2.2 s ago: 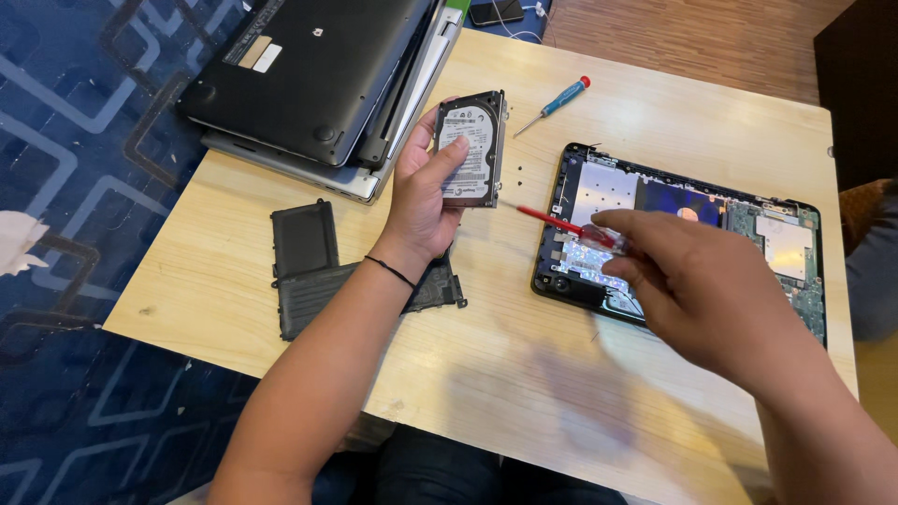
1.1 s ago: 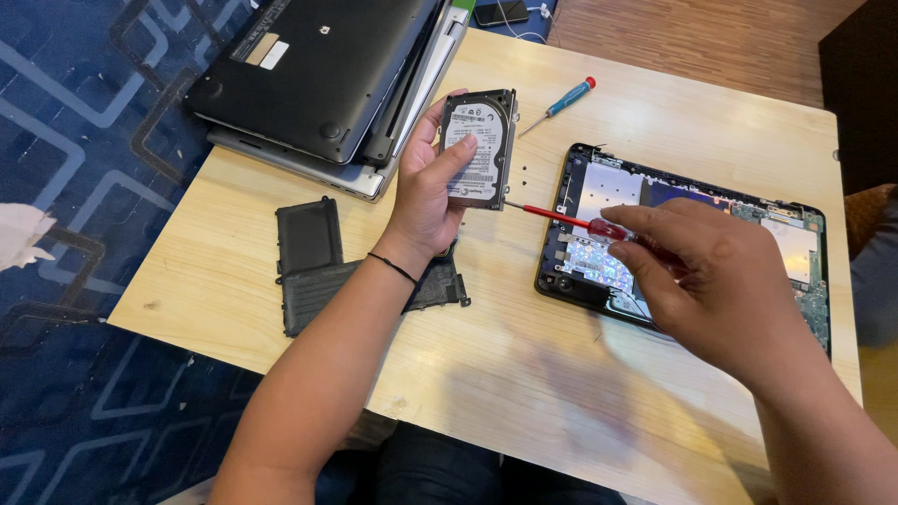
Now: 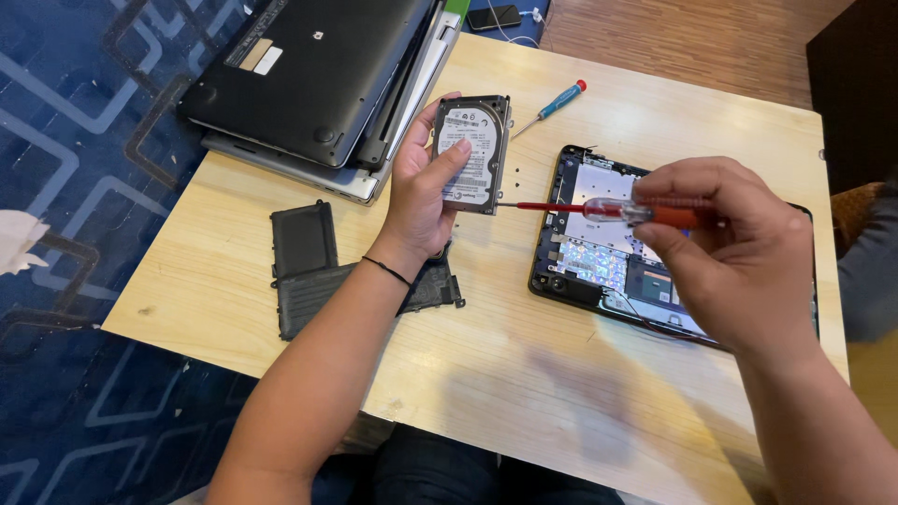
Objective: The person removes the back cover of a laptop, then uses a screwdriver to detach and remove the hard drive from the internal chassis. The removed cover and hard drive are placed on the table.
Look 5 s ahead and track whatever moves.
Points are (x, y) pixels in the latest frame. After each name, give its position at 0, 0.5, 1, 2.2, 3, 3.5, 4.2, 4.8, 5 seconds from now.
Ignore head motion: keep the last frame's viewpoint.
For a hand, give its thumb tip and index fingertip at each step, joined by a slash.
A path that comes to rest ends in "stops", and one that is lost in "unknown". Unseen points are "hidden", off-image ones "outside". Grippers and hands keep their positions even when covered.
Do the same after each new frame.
right hand: (637, 225)/(646, 191) (646, 222)/(620, 193) (645, 238)/(629, 223) (664, 200)/(671, 158) (679, 194)/(689, 158) (657, 210)/(641, 188) (638, 203)/(632, 187) (634, 204)/(631, 188) (628, 208)/(627, 199)

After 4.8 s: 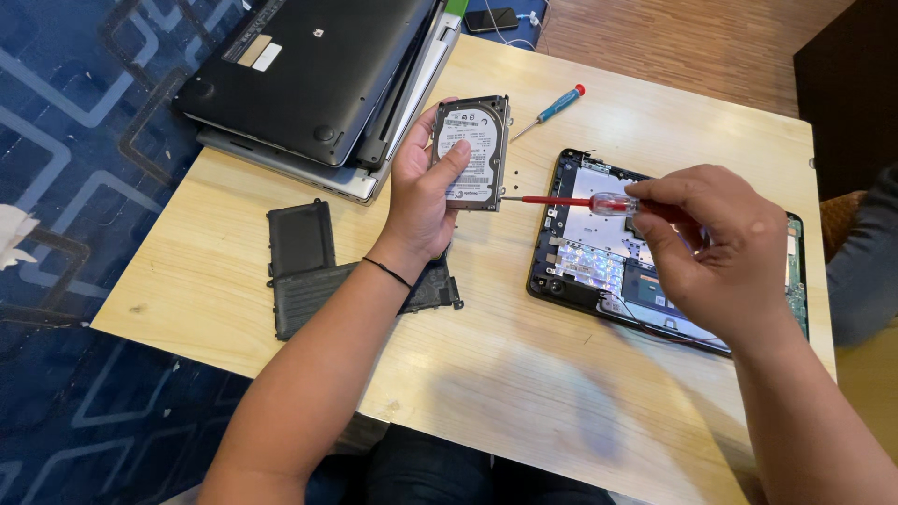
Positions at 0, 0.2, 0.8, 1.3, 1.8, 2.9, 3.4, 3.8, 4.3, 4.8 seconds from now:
laptop hard drive with white label: (471, 153) (471, 154) (469, 151) (495, 232) (497, 294) (506, 296) (542, 341) (533, 357) (539, 353) (545, 354)
red screwdriver with clear neck: (612, 205) (607, 207) (615, 204) (614, 191) (603, 195) (661, 154) (719, 243) (617, 412) (584, 390) (554, 378)
thin metal drive bracket: (505, 151) (505, 153) (501, 149) (523, 247) (514, 321) (519, 323) (540, 327) (531, 351) (539, 344) (543, 343)
left hand: (469, 145)/(453, 105) (469, 147)/(455, 110) (463, 142)/(452, 112) (492, 226)/(507, 183) (505, 216)/(512, 198) (500, 328)/(459, 280) (524, 344)/(516, 329) (521, 362)/(520, 345) stops
right hand: (636, 210)/(633, 194) (631, 214)/(629, 204) (643, 213)/(640, 195) (638, 202)/(632, 184) (625, 203)/(620, 187) (681, 171)/(700, 150) (781, 243)/(805, 215) (651, 419)/(702, 385) (597, 387)/(639, 337) (546, 366)/(578, 355)

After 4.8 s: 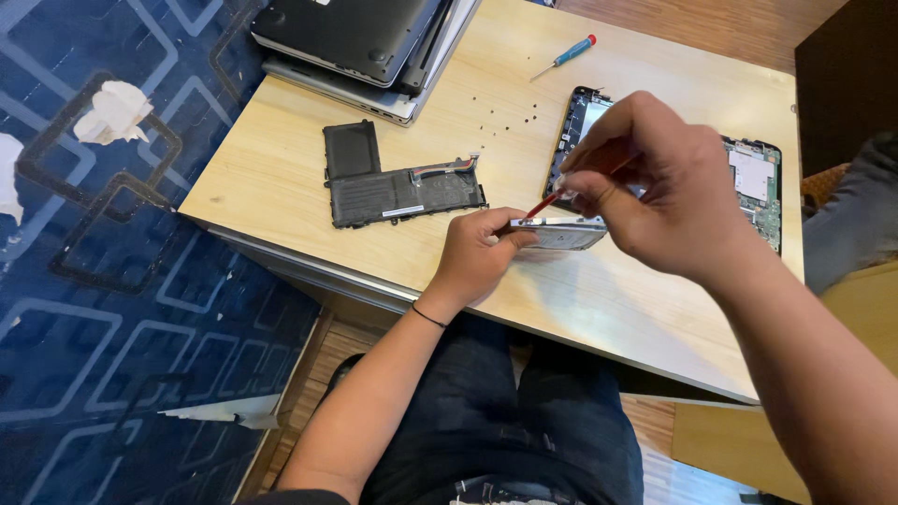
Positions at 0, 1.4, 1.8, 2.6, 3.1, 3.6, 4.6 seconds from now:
laptop hard drive with white label: (558, 233) (552, 241) (557, 240) (543, 171) (532, 147) (517, 151) (517, 156)
red screwdriver with clear neck: (572, 184) (547, 183) (551, 166) (613, 69) (629, 50) (621, 63) (625, 58)
thin metal drive bracket: (557, 223) (551, 232) (556, 231) (560, 153) (553, 138) (541, 137) (542, 143)
left hand: (536, 237)/(536, 222) (519, 239)/(527, 229) (522, 239)/(531, 228) (540, 140)/(526, 148) (541, 117)/(528, 126) (525, 119)/(522, 124) (528, 124)/(524, 129)
right hand: (566, 178)/(591, 159) (569, 194)/(544, 176) (611, 166)/(552, 153) (692, 26)/(672, 31) outside/(686, 12) (661, 60)/(661, 24) (674, 35)/(664, 10)

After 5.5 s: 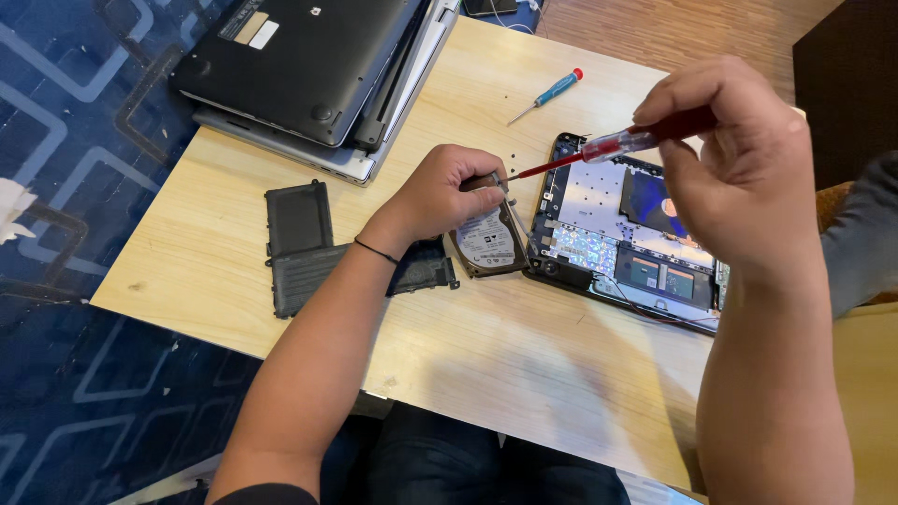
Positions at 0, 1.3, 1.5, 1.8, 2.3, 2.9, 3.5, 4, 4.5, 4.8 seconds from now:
laptop hard drive with white label: (485, 230) (488, 227) (488, 229) (481, 235) (484, 231) (475, 244) (492, 282) stops
thin metal drive bracket: (516, 220) (518, 215) (518, 215) (517, 219) (516, 217) (507, 231) (482, 209) (451, 146) stops
left hand: (499, 197)/(495, 202) (503, 194)/(496, 200) (502, 191)/(500, 197) (505, 190)/(507, 175) (501, 192)/(500, 177) (496, 200)/(487, 193) (499, 227)/(495, 220) (448, 120)/(456, 129) (436, 115)/(413, 99) (446, 126)/(417, 105)
right hand: (676, 148)/(650, 119) (647, 138)/(650, 131) (644, 141)/(648, 146) (640, 139)/(653, 131) (657, 129)/(651, 104) (642, 118)/(639, 109) (618, 128)/(617, 122) (628, 123)/(629, 119) stops

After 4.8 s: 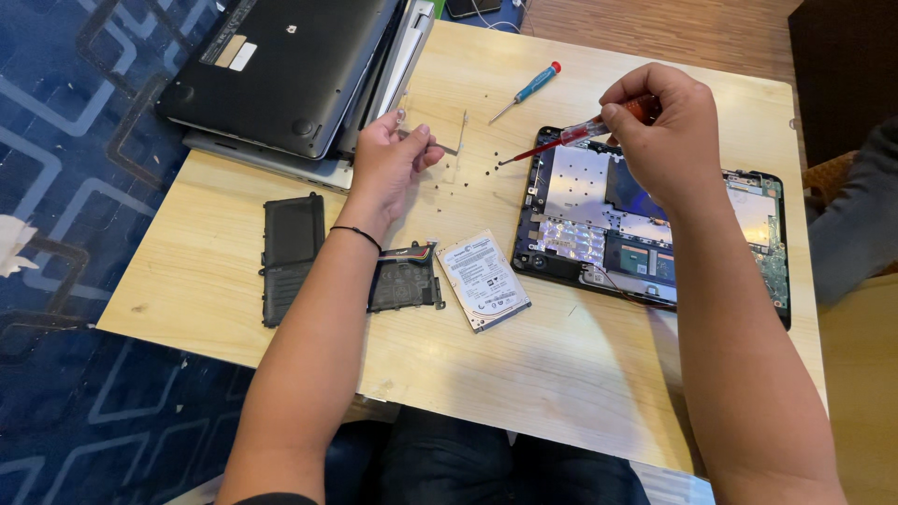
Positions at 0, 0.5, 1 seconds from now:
thin metal drive bracket: (439, 143) (441, 134) (443, 113)
left hand: (426, 129)/(398, 111) (420, 119)/(394, 97) (477, 171)/(488, 151)

